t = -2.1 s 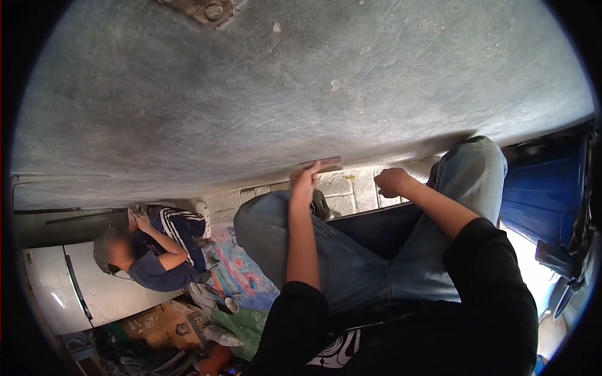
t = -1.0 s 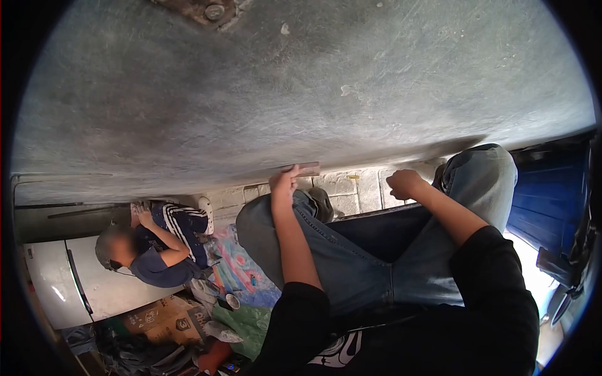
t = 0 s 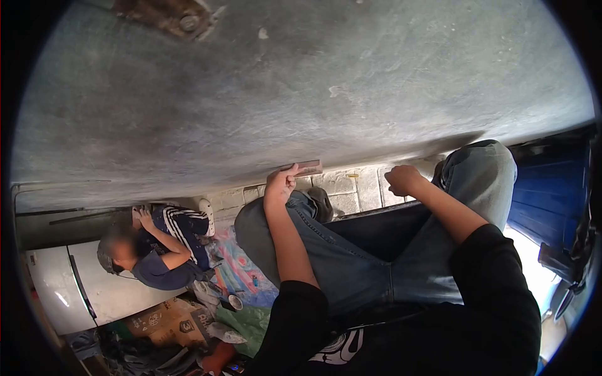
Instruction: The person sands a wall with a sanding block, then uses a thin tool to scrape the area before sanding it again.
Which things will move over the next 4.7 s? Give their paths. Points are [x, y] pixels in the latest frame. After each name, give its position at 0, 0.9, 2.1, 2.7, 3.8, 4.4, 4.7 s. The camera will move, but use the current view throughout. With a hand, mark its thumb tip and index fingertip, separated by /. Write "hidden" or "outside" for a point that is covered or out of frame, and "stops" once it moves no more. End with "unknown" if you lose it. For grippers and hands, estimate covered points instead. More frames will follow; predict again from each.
brown sanding block: [303, 169] [331, 166] [338, 164] [324, 168] [305, 170] [309, 167] [312, 166]
left hand: [299, 165]/[299, 164] [327, 163]/[325, 168] [335, 162]/[334, 164] [323, 163]/[321, 163] [308, 167]/[307, 171] [317, 168]/[317, 168] [321, 167]/[321, 167]
right hand: [394, 187]/[393, 184] [384, 193]/[383, 189] stops

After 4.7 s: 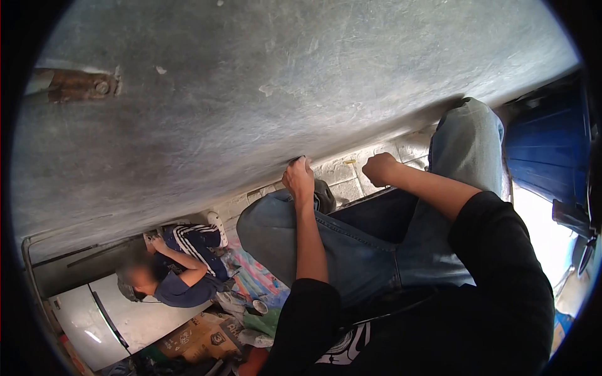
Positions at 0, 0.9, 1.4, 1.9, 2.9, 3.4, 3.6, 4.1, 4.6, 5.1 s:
brown sanding block: [299, 162] [306, 160] [315, 156] [324, 151] [313, 156] [298, 163] [297, 163] [286, 164] [287, 167] [291, 166]
left hand: [308, 161]/[308, 161] [317, 159]/[316, 159] [326, 155]/[327, 154] [333, 151]/[334, 150] [321, 156]/[318, 157] [305, 162]/[303, 163] [303, 162]/[301, 162] [296, 164]/[295, 162] [294, 166]/[293, 165] [297, 167]/[300, 163]

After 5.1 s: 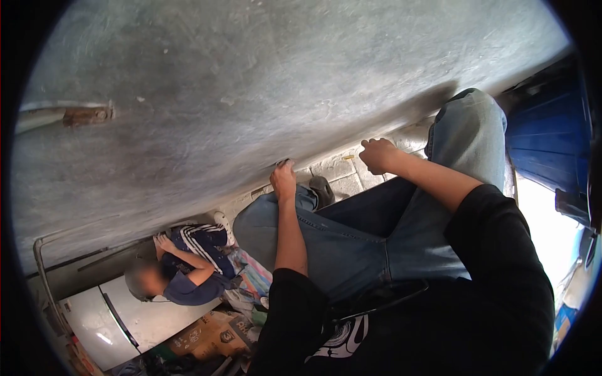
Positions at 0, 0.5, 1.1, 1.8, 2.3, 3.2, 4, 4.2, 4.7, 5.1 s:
brown sanding block: [285, 164] [284, 161] [293, 159] [306, 155] [291, 160] [286, 167] [354, 164] [347, 170] [351, 167] [353, 173]
left hand: [291, 164]/[293, 160] [290, 164]/[292, 159] [298, 162]/[301, 157] [313, 160]/[313, 157] [299, 164]/[300, 162] [299, 163]/[300, 163] [357, 170]/[358, 169] [344, 172]/[346, 167] [344, 176]/[345, 169] [346, 176]/[349, 171]
right hand: [374, 165]/[369, 160] [376, 164]/[372, 159] [371, 169]/[366, 165] [374, 166]/[370, 159] [373, 164]/[368, 159] [378, 163]/[373, 158] [363, 184]/[359, 161] [354, 180]/[355, 167] [363, 160]/[361, 156] [359, 169]/[355, 171]

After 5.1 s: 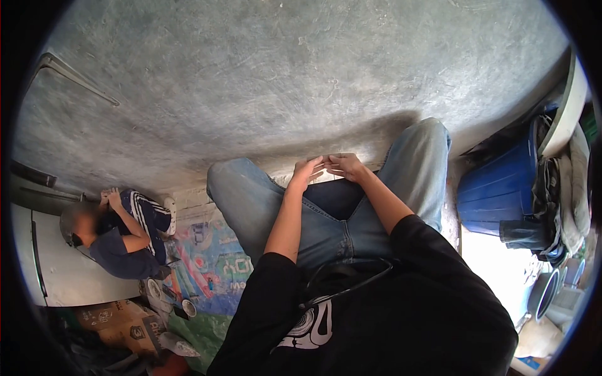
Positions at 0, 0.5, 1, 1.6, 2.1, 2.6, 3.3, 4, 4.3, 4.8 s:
brown sanding block: [325, 159] [330, 127] [332, 133] [335, 134] [331, 134] [334, 139] [335, 141] [329, 139] stops
left hand: [321, 157]/[322, 158] [323, 127]/[327, 131] [324, 131]/[328, 133] [326, 133]/[331, 136] [325, 135]/[329, 138] [323, 144]/[326, 144] [320, 149]/[325, 148] [323, 141]/[326, 145] [322, 136]/[325, 138] [322, 136]/[324, 137]
right hand: [331, 157]/[327, 159] [340, 126]/[337, 130] [340, 130]/[338, 134] [345, 131]/[342, 137] [340, 130]/[338, 135] [344, 133]/[342, 138] [347, 134]/[346, 139] [342, 134]/[340, 139] stops

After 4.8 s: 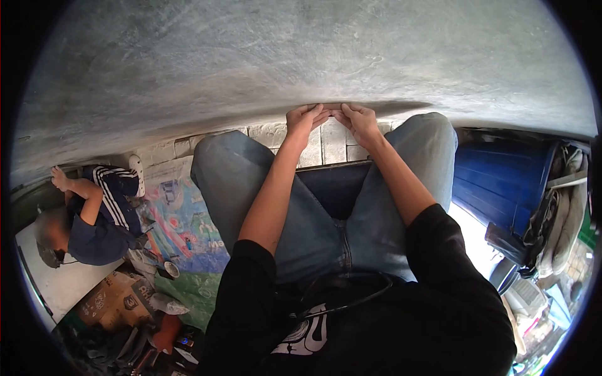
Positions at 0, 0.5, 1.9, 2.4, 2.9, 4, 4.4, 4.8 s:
brown sanding block: [329, 108] [329, 110] [332, 107] [332, 108] [330, 110] [330, 114] [332, 113] [346, 108]
left hand: [320, 105]/[323, 105] [322, 108]/[323, 108] [325, 106]/[326, 106] [324, 104]/[325, 104] [324, 106]/[323, 106] [325, 115]/[328, 120] [328, 116]/[323, 115] [316, 129]/[304, 122]
right hand: [344, 105]/[339, 109] [343, 106]/[337, 110] [346, 105]/[342, 109] [345, 104]/[340, 108] [343, 107]/[339, 111] [336, 112]/[333, 114] [333, 114]/[328, 117] [343, 106]/[336, 109]

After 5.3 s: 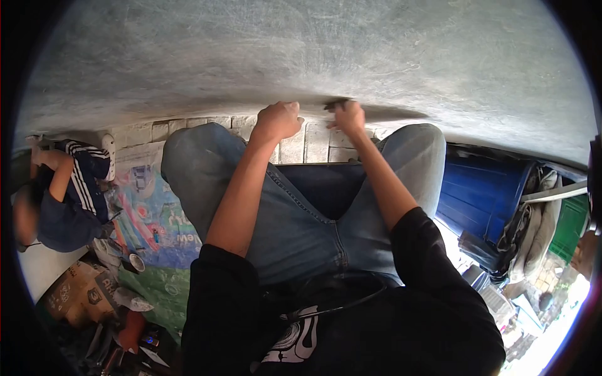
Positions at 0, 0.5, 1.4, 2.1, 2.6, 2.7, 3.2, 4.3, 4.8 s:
brown sanding block: [340, 105] [356, 110] [347, 107] [351, 104] [347, 107] [325, 105] [306, 105] [302, 104] [312, 103]
left hand: [301, 122]/[293, 113] [296, 124]/[292, 119] [294, 122]/[293, 120] [301, 122]/[300, 116] [294, 128]/[297, 121] [296, 129]/[300, 122] [287, 125]/[290, 119] [285, 122]/[286, 119] [282, 120]/[282, 117]
right hand: [333, 105]/[331, 114] [350, 110]/[351, 114] [344, 106]/[340, 111] [352, 106]/[345, 110] [342, 107]/[344, 113] [324, 107]/[325, 111] [307, 104]/[311, 109] [303, 105]/[298, 108] [314, 103]/[306, 107]

